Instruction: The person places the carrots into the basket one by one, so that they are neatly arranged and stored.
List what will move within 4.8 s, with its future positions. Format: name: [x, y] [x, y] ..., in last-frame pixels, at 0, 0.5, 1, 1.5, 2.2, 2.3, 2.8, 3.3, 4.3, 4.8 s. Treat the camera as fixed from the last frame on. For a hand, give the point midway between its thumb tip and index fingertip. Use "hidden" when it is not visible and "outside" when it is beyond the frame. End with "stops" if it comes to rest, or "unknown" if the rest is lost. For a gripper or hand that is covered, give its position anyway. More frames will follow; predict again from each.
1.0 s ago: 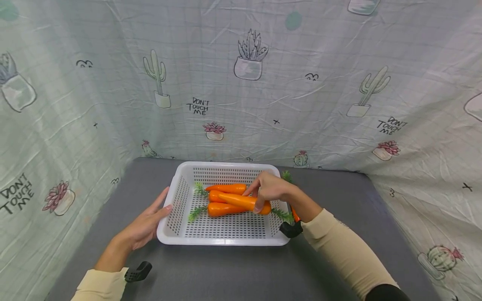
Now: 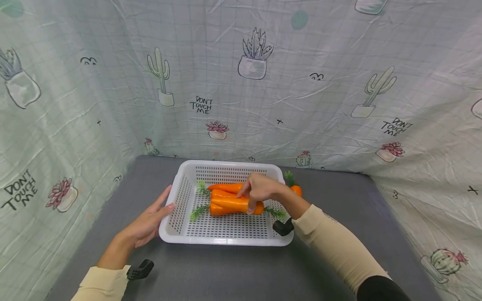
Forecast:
orange toy carrot with green leaves: [240, 205] [237, 207] [235, 209] [234, 209] [234, 212] [234, 212] [233, 213] [232, 214] [233, 218] [233, 219]
right hand: [241, 206] [240, 207] [238, 209] [238, 210] [238, 213] [238, 213] [236, 213] [234, 214] [236, 219] [239, 215]

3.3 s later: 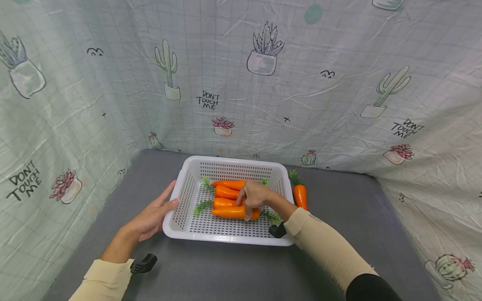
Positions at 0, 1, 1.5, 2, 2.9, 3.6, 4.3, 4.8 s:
right hand: [238, 212] [240, 217] [243, 214] [255, 196] [292, 186] [304, 192] [299, 197] [299, 197]

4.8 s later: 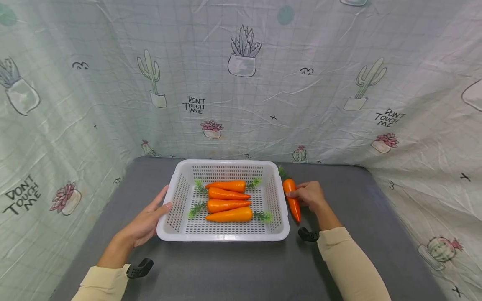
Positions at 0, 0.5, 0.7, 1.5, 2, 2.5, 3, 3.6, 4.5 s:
orange toy carrot with green leaves: [292, 198] [298, 194] [299, 192] [294, 190] [287, 189] [281, 191] [273, 192] [264, 195] [249, 204]
right hand: [290, 192] [293, 186] [295, 183] [290, 179] [283, 180] [276, 181] [268, 183] [257, 188] [241, 199]

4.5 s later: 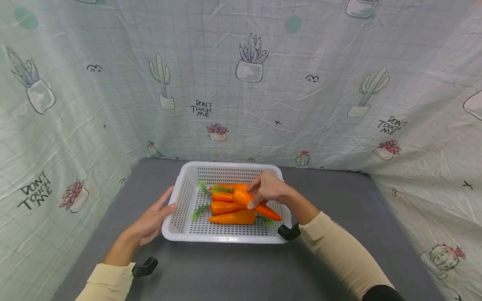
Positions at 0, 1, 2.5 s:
orange toy carrot with green leaves: [256, 204] [243, 216] [233, 224]
right hand: [245, 201] [231, 215] [223, 223]

